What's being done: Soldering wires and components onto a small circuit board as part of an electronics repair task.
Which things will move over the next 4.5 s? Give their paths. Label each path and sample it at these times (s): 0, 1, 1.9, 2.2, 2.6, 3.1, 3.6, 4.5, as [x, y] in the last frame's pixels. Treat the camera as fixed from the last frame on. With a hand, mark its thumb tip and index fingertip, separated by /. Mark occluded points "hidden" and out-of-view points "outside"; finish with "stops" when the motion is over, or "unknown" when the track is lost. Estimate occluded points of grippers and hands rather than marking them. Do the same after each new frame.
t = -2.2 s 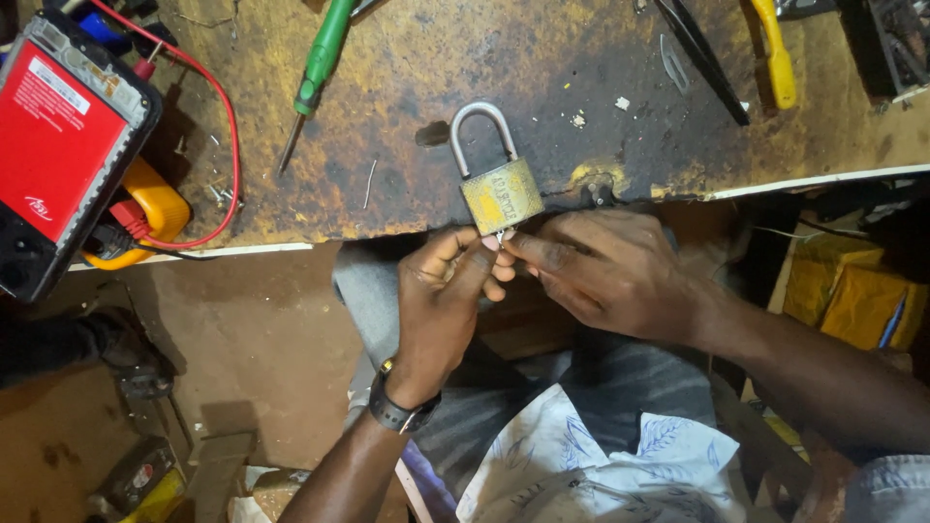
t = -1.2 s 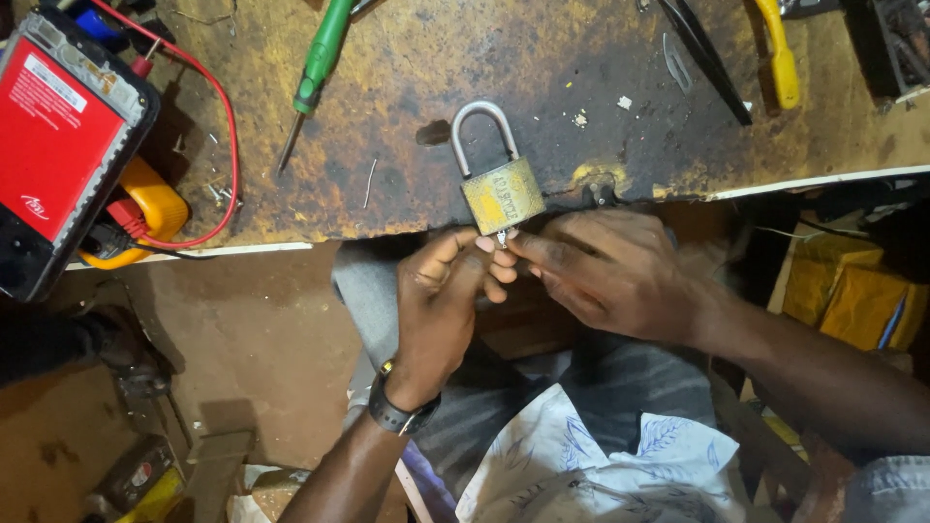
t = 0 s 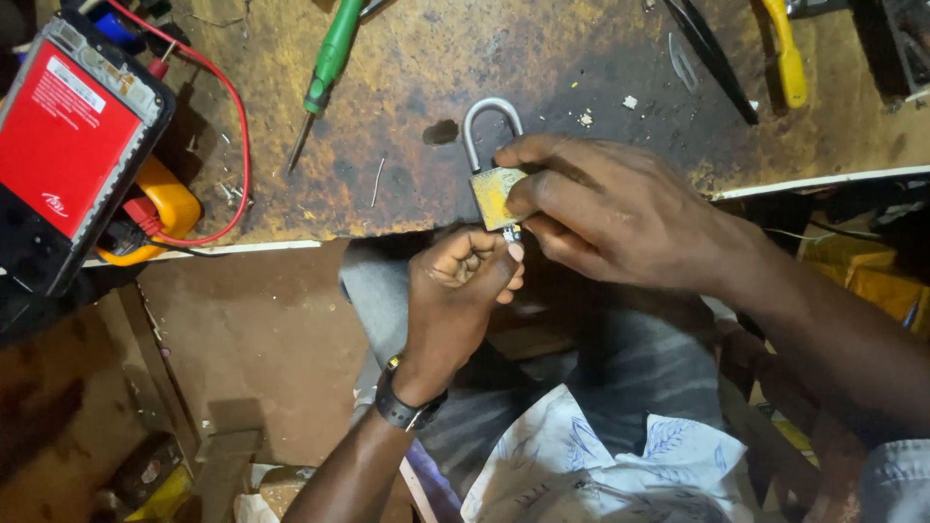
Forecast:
brass padlock: [498, 182] [516, 171] stops
tiny metal charging port: hidden hidden hidden hidden hidden hidden [503, 241] [528, 281]
left hand: [519, 245]/[514, 259] [520, 249]/[520, 246] [507, 245]/[512, 231] [507, 243]/[512, 234] [505, 238]/[517, 237] [509, 242]/[515, 235] [498, 245]/[503, 247] [522, 280]/[530, 279]
right hand: [530, 217]/[525, 204] [556, 248]/[561, 236] [549, 248]/[527, 238] [550, 254]/[526, 241] [548, 252]/[524, 242] [554, 246]/[541, 237] [555, 250]/[547, 230] [538, 297]/[534, 264]

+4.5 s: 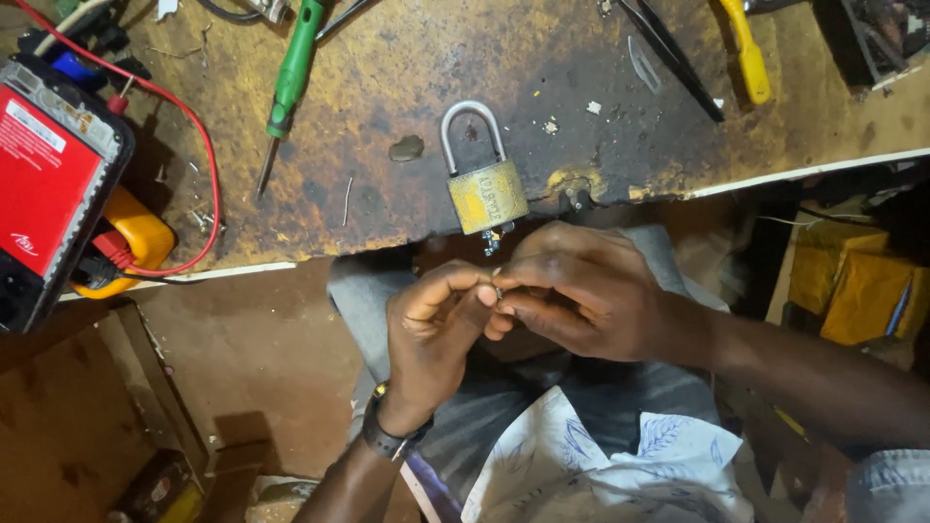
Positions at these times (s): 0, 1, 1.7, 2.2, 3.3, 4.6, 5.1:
tiny metal charging port: [497, 292] [502, 297] [503, 305] [513, 292] [476, 262] [501, 249] [500, 246]
left hand: [492, 290]/[502, 288] [495, 294]/[515, 286] [494, 301]/[517, 302] [509, 311]/[524, 312] [464, 259]/[475, 261] [482, 246]/[486, 244] [483, 245]/[488, 247]
right hand: [505, 309]/[498, 276] [509, 305]/[500, 280] [515, 317]/[502, 291] [522, 318]/[518, 296] [538, 244]/[530, 231] [530, 262]/[510, 263] [529, 261]/[504, 255]

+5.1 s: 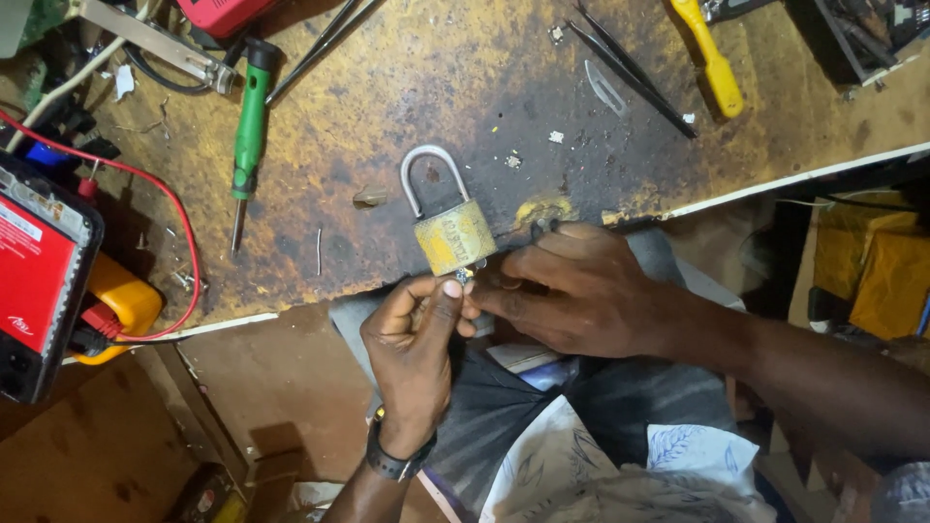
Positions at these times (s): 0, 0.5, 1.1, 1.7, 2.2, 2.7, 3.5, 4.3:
right hand: [490, 308]/[466, 302] [490, 306]/[470, 303] [504, 291]/[484, 290] [505, 287]/[485, 286] [501, 290]/[474, 284] [498, 290]/[470, 285] [493, 289]/[463, 284] [502, 286]/[470, 284]

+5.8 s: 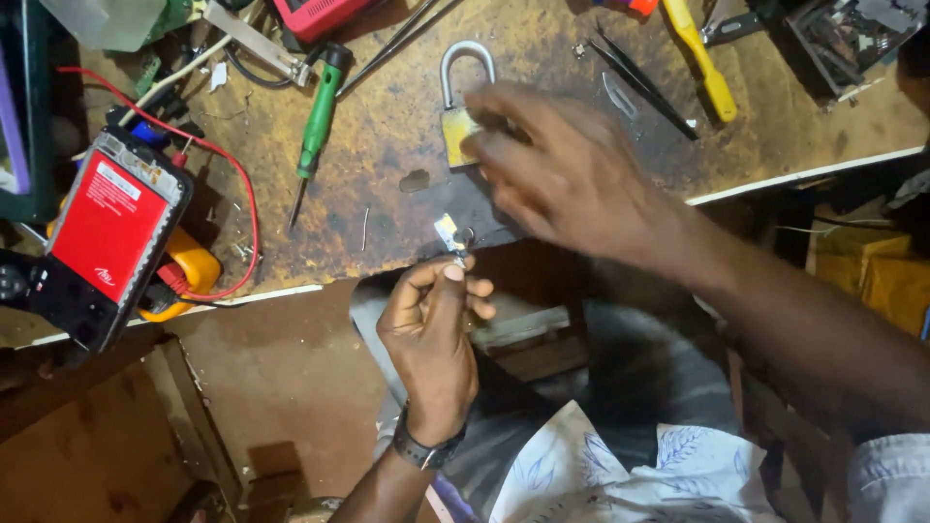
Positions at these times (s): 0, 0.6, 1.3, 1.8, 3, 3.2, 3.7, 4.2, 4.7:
tiny metal charging port: [459, 261] [498, 292] [564, 352] [647, 405] [572, 355] [583, 346] [575, 341] [615, 322] [603, 350]
left hand: [451, 268]/[461, 271] [494, 295]/[504, 290] [552, 345]/[561, 333] [629, 395]/[627, 387] [567, 359]/[570, 358] [578, 348]/[580, 347] [569, 346]/[573, 342] [612, 326]/[616, 322] [601, 350]/[597, 351]
right hand: [493, 159]/[476, 143] [527, 308]/[518, 280] [586, 353]/[564, 345] [666, 414]/[651, 399] [826, 188]/[846, 220] [841, 215]/[869, 208] [863, 171]/[874, 152] [851, 164]/[868, 153] [856, 199]/[876, 200]

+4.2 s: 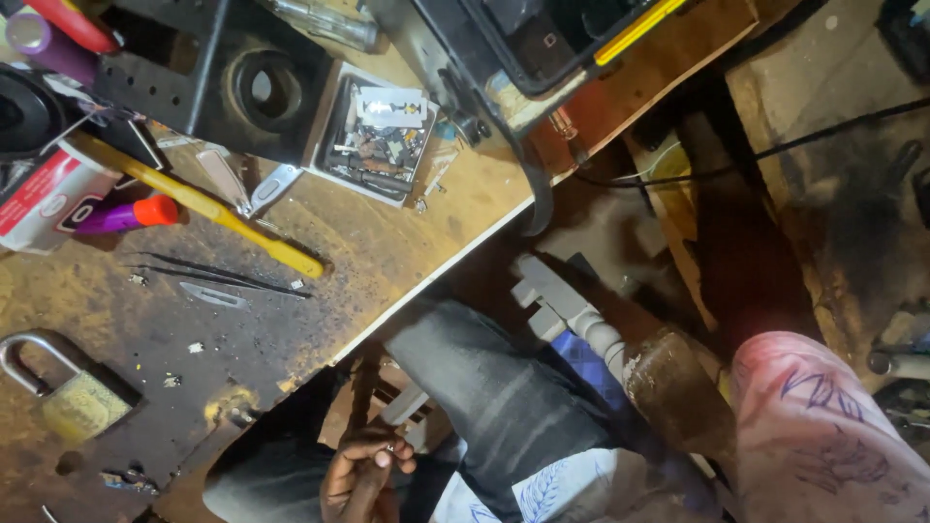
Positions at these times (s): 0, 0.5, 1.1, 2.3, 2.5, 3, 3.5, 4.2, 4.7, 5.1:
tiny metal charging port: [389, 447] [393, 477] outside [521, 458] [524, 464] [525, 462] [534, 473] [537, 497] [531, 497] [532, 506]
white charging cable: hidden hidden [762, 311] outside outside [581, 504] [577, 487] [569, 491] [564, 490] [565, 499]
left hand: [387, 454]/[390, 446] [388, 481]/[389, 480] outside [510, 463]/[518, 468] [512, 471]/[516, 475] [516, 473]/[521, 466] [527, 483]/[533, 476] [534, 500]/[541, 501] [531, 502]/[539, 503] [523, 513]/[535, 503]
right hand: [635, 101]/[645, 84] [638, 148]/[656, 141] [748, 320]/[766, 308] [567, 521]/[577, 517] outside/[579, 518] [585, 510]/[570, 488] [570, 488]/[571, 480] [562, 483]/[566, 490] [554, 486]/[556, 491] [558, 494]/[562, 502]

